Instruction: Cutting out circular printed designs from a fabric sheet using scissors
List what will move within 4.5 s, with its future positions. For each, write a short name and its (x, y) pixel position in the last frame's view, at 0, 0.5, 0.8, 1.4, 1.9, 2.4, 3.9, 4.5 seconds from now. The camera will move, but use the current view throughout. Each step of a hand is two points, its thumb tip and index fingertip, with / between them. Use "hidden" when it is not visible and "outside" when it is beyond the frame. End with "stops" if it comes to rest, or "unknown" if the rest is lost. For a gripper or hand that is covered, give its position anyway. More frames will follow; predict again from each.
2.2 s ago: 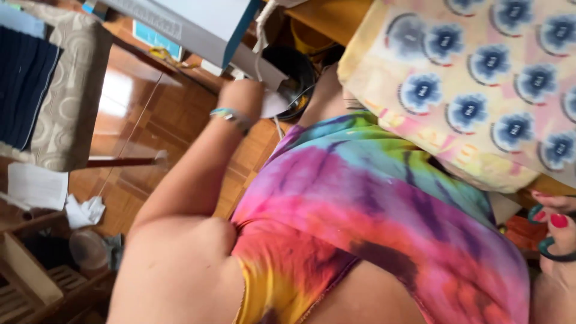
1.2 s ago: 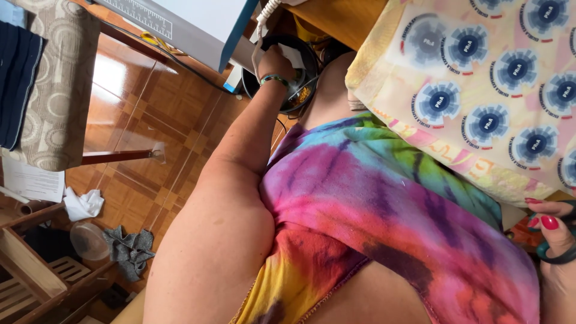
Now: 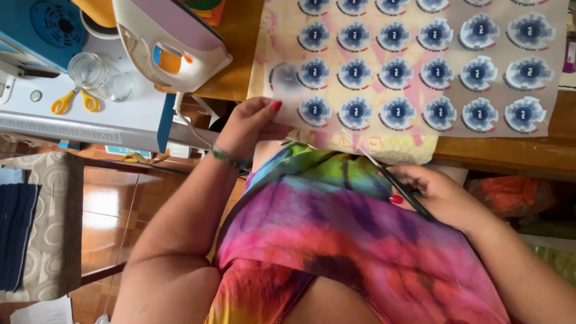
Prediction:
black-handled scissors: (396, 184) (371, 174) (363, 164) (359, 142) (353, 143) (342, 138) (309, 142) (303, 134)
translucent sheet of blue circular prints: (414, 63) (414, 62) (416, 57) (441, 52) (442, 50) (436, 47) (403, 85) (399, 83)
left hand: (277, 105)/(276, 109) (290, 90)/(294, 94) (302, 74)/(310, 78) (328, 78)/(338, 77) (322, 80)/(334, 78) (321, 89)/(333, 91) (286, 123)/(277, 138) (288, 123)/(281, 134)
right hand: (392, 199)/(383, 174) (375, 194)/(367, 171) (367, 183)/(355, 175) (351, 163)/(352, 146) (346, 164)/(347, 150) (334, 146)/(333, 151) (315, 134)/(303, 159) (300, 136)/(292, 149)

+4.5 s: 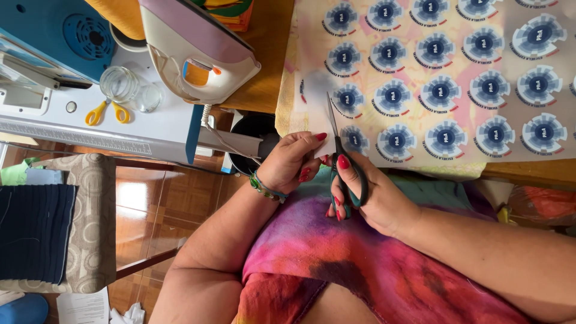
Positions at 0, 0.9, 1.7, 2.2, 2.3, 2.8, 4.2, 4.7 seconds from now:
black-handled scissors: (340, 153) (335, 129) (331, 103) (329, 94) (329, 94) (327, 81) (322, 32) (322, 19)
translucent sheet of blue circular prints: (436, 81) (437, 70) (437, 59) (437, 52) (438, 52) (451, 47) (458, 35) (462, 27)
long translucent film strip: hidden (318, 118) (316, 107) (313, 100) (311, 98) (312, 95) (310, 86) (309, 82)
left hand: (323, 140)/(316, 153) (321, 135)/(316, 163) (320, 142)/(313, 171) (319, 146)/(313, 173) (319, 144)/(314, 173) (321, 149)/(302, 179) (321, 161)/(301, 189) (325, 169)/(302, 193)
right hand: (338, 157)/(327, 168) (330, 129)/(324, 146) (329, 99)/(327, 121) (325, 92)/(327, 111) (325, 95)/(325, 110) (321, 77)/(324, 95) (312, 26)/(324, 48) (310, 14)/(323, 37)

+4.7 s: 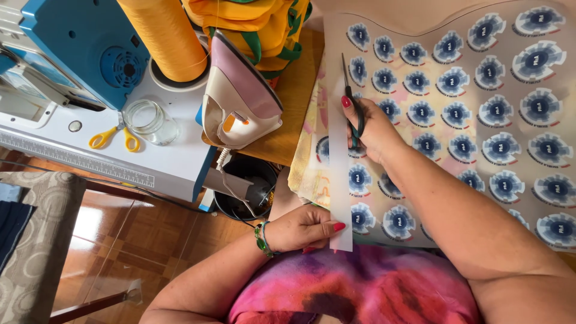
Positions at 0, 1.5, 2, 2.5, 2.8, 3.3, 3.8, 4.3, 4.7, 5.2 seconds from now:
black-handled scissors: (350, 99) (368, 55) (368, 42) (370, 35) (363, 92) (418, 141) (461, 162) (426, 190) (435, 200) (511, 195)
translucent sheet of blue circular prints: (455, 126) (467, 125) (465, 124) (457, 137) stops
long translucent film strip: (338, 148) (348, 136) (346, 137) (346, 143) (334, 179) (371, 164) (400, 192) (391, 224) (374, 244) (354, 212)
left hand: (345, 228)/(320, 249) (341, 242)/(329, 263) (342, 244)/(328, 265) (341, 252)/(327, 266) (333, 245)/(319, 250) (338, 244)/(325, 242) (368, 245)/(355, 209) (418, 258)/(414, 234) (401, 232)/(400, 224) (369, 199)/(356, 207)
right hand: (343, 94)/(347, 112) (365, 52)/(365, 68) (363, 39)/(362, 55) (360, 30)/(363, 43) (349, 109)/(362, 96) (382, 173)/(394, 150) (403, 206)/(426, 171) (387, 232)/(402, 197) (409, 240)/(412, 203) (502, 192)/(472, 184)

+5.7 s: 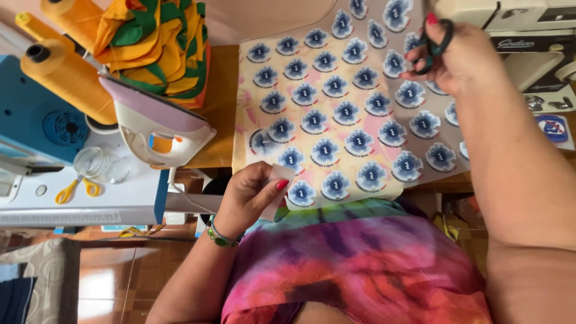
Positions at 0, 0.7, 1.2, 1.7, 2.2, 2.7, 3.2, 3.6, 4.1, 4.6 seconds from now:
black-handled scissors: (430, 40) (379, 82) (358, 191) (352, 196) (340, 189) (345, 178) (417, 164) (435, 186) hidden hidden
translucent sheet of blue circular prints: (364, 103) (362, 119) (351, 118) stops
long translucent film strip: (277, 187) (284, 187) (265, 180) (277, 183) (286, 189) (272, 215) (233, 216) (229, 191) (227, 184) hidden
left hand: (283, 182)/(276, 191) (294, 187)/(288, 192) (268, 170)/(270, 176) (279, 177)/(285, 179) (291, 182)/(294, 188) (282, 199)/(282, 196) (230, 215)/(224, 193) (227, 180)/(231, 182) (213, 173)/(217, 176) (234, 189)/(225, 189)
right hand: (427, 20)/(420, 34) (375, 75)/(374, 80) (381, 214)/(350, 193) (376, 213)/(346, 204) (367, 206)/(335, 194) (374, 198)/(341, 187) (432, 186)/(416, 184) (421, 163)/(404, 163) unknown

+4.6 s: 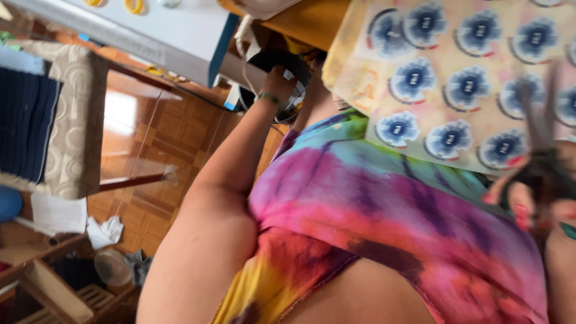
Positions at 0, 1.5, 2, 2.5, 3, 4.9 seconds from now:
black-handled scissors: hidden (504, 188) (510, 210) outside outside outside
translucent sheet of blue circular prints: (472, 81) (527, 67) (537, 74) (508, 62) (504, 74) (569, 72)
left hand: (297, 77)/(284, 72) (406, 115)/(427, 117) (437, 107)/(464, 103) (406, 114)/(421, 111) (406, 124)/(420, 113) outside

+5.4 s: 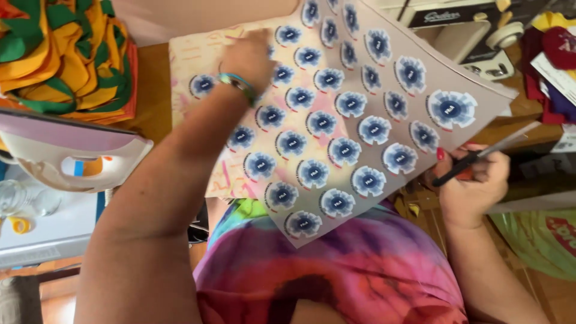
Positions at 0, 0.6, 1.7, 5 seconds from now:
black-handled scissors: (477, 157) (460, 170) (538, 148) hidden
translucent sheet of blue circular prints: (356, 117) (337, 122) (330, 117) (340, 101)
left hand: (276, 64)/(268, 41) (465, 78)/(462, 77) (473, 79)/(479, 81) (529, 87)/(529, 90)
right hand: (441, 151)/(472, 151) (442, 164)/(470, 152) (537, 180)/(557, 138) unknown

